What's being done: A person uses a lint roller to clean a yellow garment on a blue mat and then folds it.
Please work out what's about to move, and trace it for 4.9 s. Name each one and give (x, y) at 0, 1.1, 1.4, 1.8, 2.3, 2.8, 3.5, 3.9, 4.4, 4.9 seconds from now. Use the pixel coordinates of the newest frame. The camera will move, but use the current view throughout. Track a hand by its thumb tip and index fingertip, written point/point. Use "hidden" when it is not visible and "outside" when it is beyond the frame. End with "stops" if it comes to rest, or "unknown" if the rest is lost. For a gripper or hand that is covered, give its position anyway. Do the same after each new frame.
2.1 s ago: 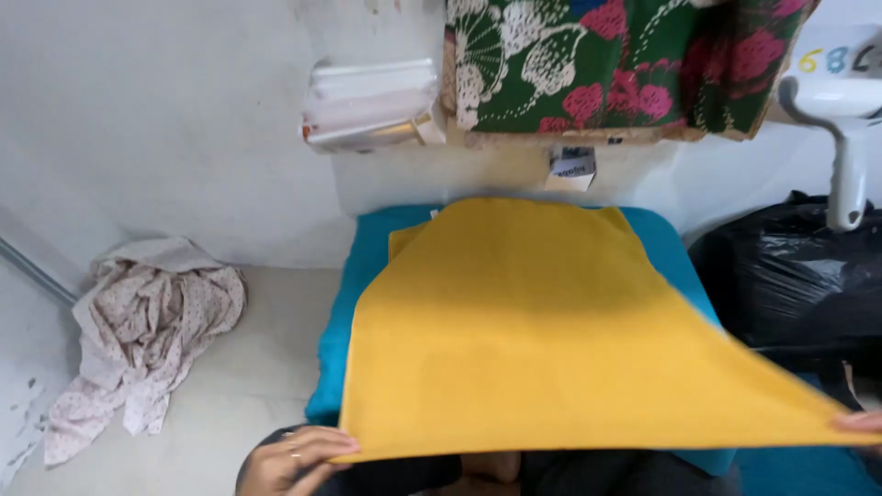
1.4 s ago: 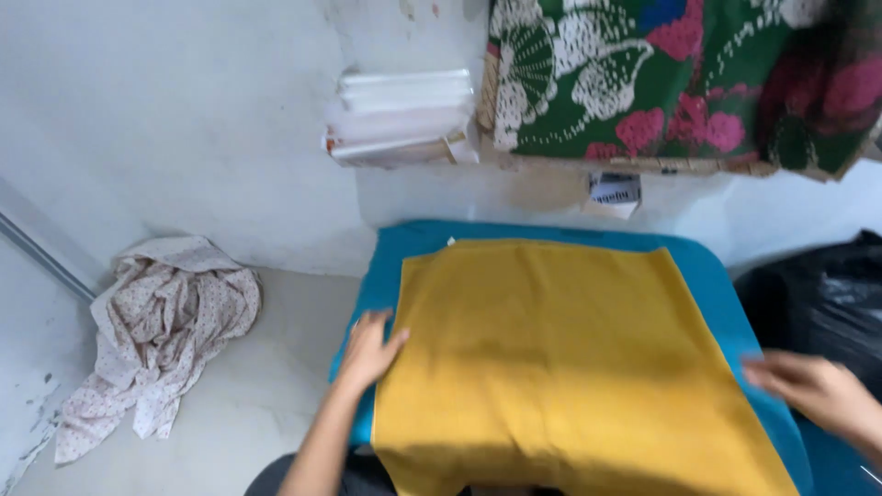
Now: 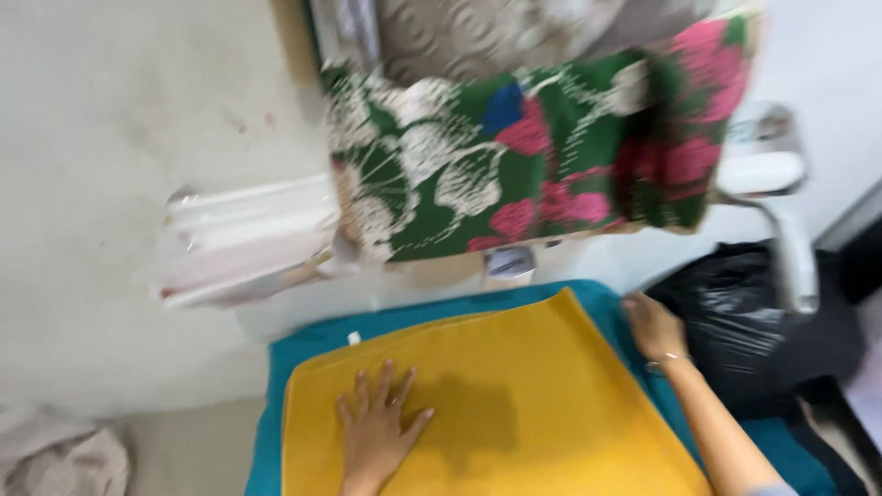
gray and white lint roller: (772, 209) (614, 365) (593, 360) (586, 369) (586, 369) (593, 361) (616, 393) (643, 405) (674, 418) (667, 409)
left hand: (431, 413)/(408, 371) (391, 443)/(360, 410) (389, 443)/(358, 411) (392, 443)/(362, 412) (389, 445)/(359, 413) (382, 446)/(355, 412) (378, 447)/(352, 413) (317, 482)/(274, 495) outside (392, 479)/(359, 443)
right hand: (634, 310)/(635, 296) (644, 405)/(638, 361) (603, 393)/(610, 355) (505, 267)/(500, 251) (555, 290)/(556, 265) (617, 402)/(633, 378) (644, 444)/(662, 436) (670, 459)/(694, 457) (694, 473)/(723, 480) (700, 463)/(722, 425)

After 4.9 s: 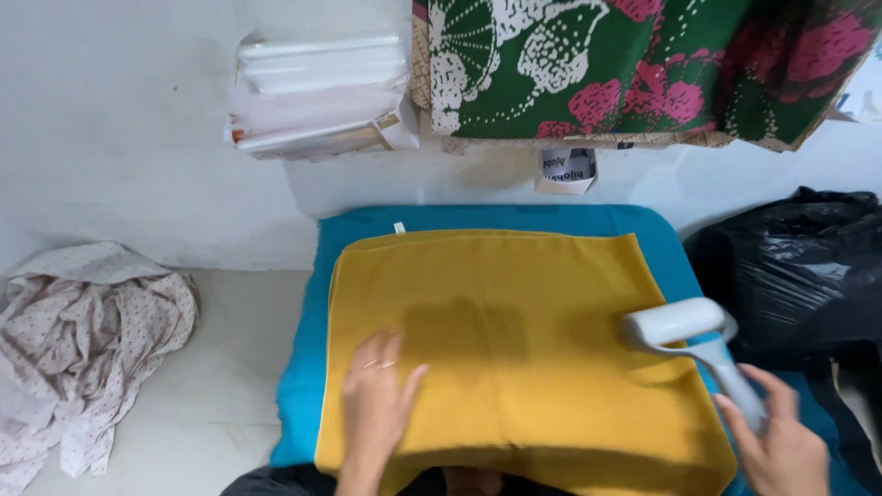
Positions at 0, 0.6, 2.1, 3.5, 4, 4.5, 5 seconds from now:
gray and white lint roller: (703, 350) (618, 257) (494, 261) (451, 271) (437, 275) (450, 277) (399, 281)
left hand: (421, 369)/(394, 335) (449, 336)/(426, 301) (398, 302)/(383, 275) (367, 323)/(341, 313) (355, 299)/(344, 297) (341, 298)/(334, 284) (352, 280)/(347, 277)
right hand: (723, 406)/(755, 375) (623, 294)/(638, 265) (543, 269)/(523, 246) (505, 273)/(483, 257) (486, 272)/(462, 258) (502, 277)/(477, 259) (443, 293)/(427, 272)

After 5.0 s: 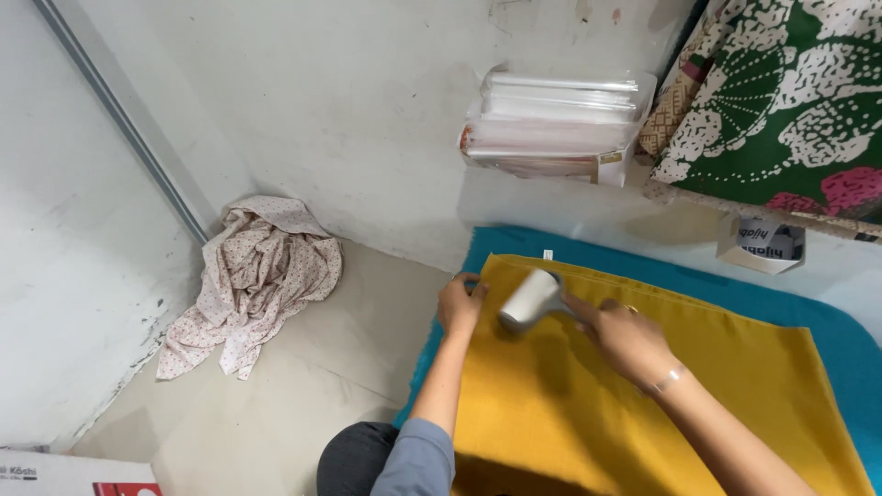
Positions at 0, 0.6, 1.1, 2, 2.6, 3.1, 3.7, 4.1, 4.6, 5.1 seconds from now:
gray and white lint roller: (550, 303) (550, 296) (530, 290) (537, 295) (506, 327) (592, 344) (615, 369) (614, 300) (688, 347) (735, 405)
left hand: (482, 287)/(477, 282) (478, 269)/(478, 269) (478, 300)/(466, 291) (486, 357)/(471, 334) (485, 359)/(461, 323) (507, 372)/(488, 334) (504, 372)/(483, 331) (501, 368)/(480, 331) (495, 360)/(472, 323) (495, 361)/(472, 323)
right hand: (583, 327)/(569, 301) (579, 325)/(569, 295) (562, 319)/(547, 291) (573, 323)/(557, 295) (544, 353)/(527, 326) (627, 378)/(614, 340) (638, 412)/(635, 366) (624, 337)/(631, 303) (696, 389)/(704, 350) (742, 453)/(759, 413)

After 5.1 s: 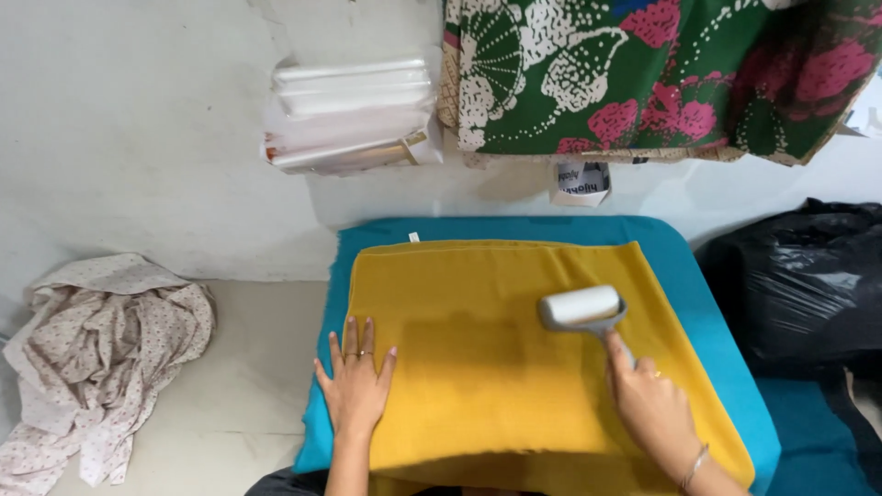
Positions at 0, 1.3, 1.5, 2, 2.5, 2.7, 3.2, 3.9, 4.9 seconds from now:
gray and white lint roller: (597, 324) (623, 266) (602, 272) (564, 282) (448, 276) (400, 275) (534, 310) (580, 311) (717, 266)
left hand: (395, 354)/(365, 324) (441, 260)/(434, 249) (446, 258)/(439, 250) (416, 283)/(394, 267) (367, 264)/(361, 248) (368, 267)/(363, 256) (433, 323)/(409, 290) stops
right hand: (610, 363)/(614, 324) (675, 327)/(672, 287) (668, 343)/(655, 304) (637, 350)/(616, 314) (512, 312)/(483, 290) (446, 297)/(427, 285) (577, 350)/(557, 321) (587, 351)/(579, 315) (694, 316)/(707, 280)

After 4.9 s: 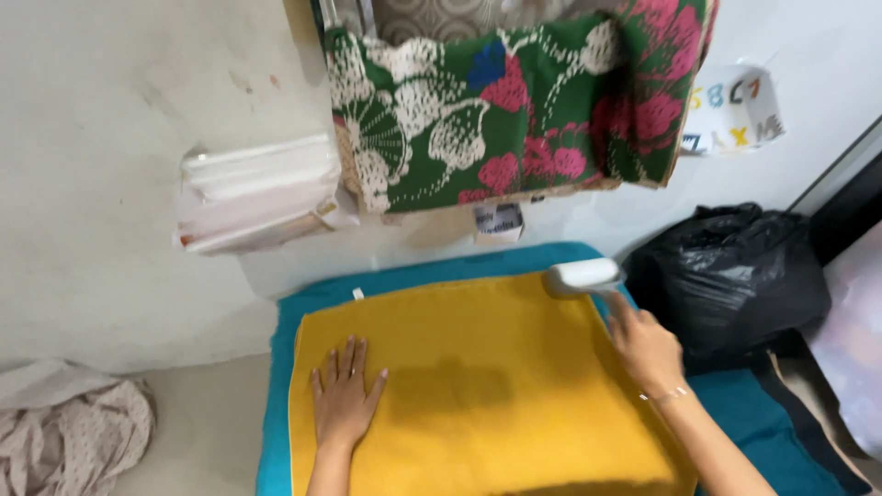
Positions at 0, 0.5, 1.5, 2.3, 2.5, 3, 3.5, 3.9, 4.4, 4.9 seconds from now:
yellow cloth garment: (475, 400) (475, 400) (476, 401) (476, 416) (471, 419) (491, 446) (518, 360) (487, 366) (471, 362) (471, 363)
gray and white lint roller: (597, 288) (742, 138) (728, 154) stops
left hand: (384, 374)/(358, 343) (378, 379)/(352, 349) (322, 338)/(315, 336) (303, 399)/(325, 377) (301, 403)/(323, 383) outside/(196, 464) (81, 320)/(100, 294) (309, 301)/(301, 286) (349, 302)/(320, 276) (376, 294)/(372, 299)
right hand: (618, 327)/(623, 292) (745, 185)/(766, 149) (568, 298)/(579, 290) (567, 300)/(578, 287) (561, 297)/(573, 291) (695, 330)/(695, 312) (803, 178)/(782, 163) (636, 239)/(648, 227) (559, 256)/(581, 250) (536, 266)/(536, 246)

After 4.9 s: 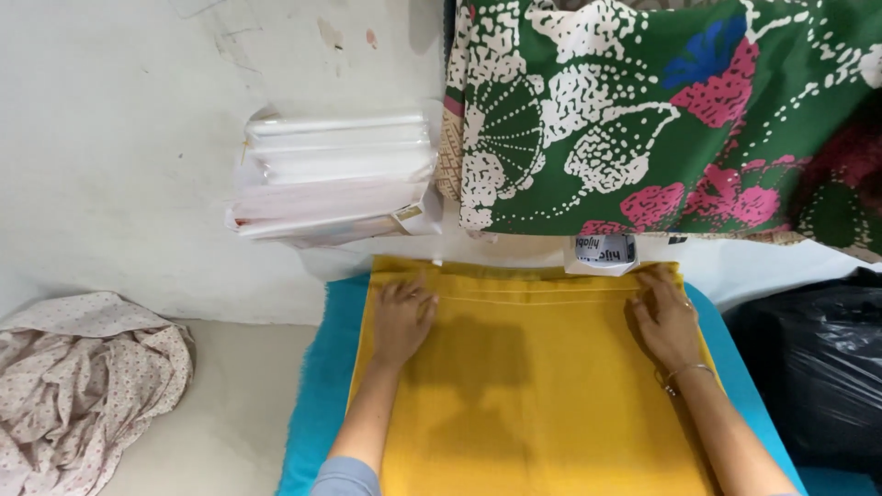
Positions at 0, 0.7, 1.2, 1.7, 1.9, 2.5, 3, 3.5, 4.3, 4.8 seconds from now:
yellow cloth garment: (531, 393) (528, 393) (536, 392) (530, 381) (533, 378) (556, 397) stops
gray and white lint roller: outside outside outside outside outside outside outside (441, 378) (449, 413) (492, 469)
left hand: (440, 299)/(433, 302) (466, 309)/(457, 276) (506, 311)/(491, 277) (522, 298)/(517, 260) (518, 293)/(507, 267) (438, 440)/(414, 396) (378, 435)/(341, 423) outside outside outside
right hand: (635, 301)/(638, 276) (603, 309)/(622, 282) (663, 341)/(675, 308) (671, 337)/(668, 311) (680, 298)/(682, 279) outside (757, 427)/(744, 381) (506, 351)/(496, 314) (522, 357)/(490, 332) (566, 395)/(535, 365)

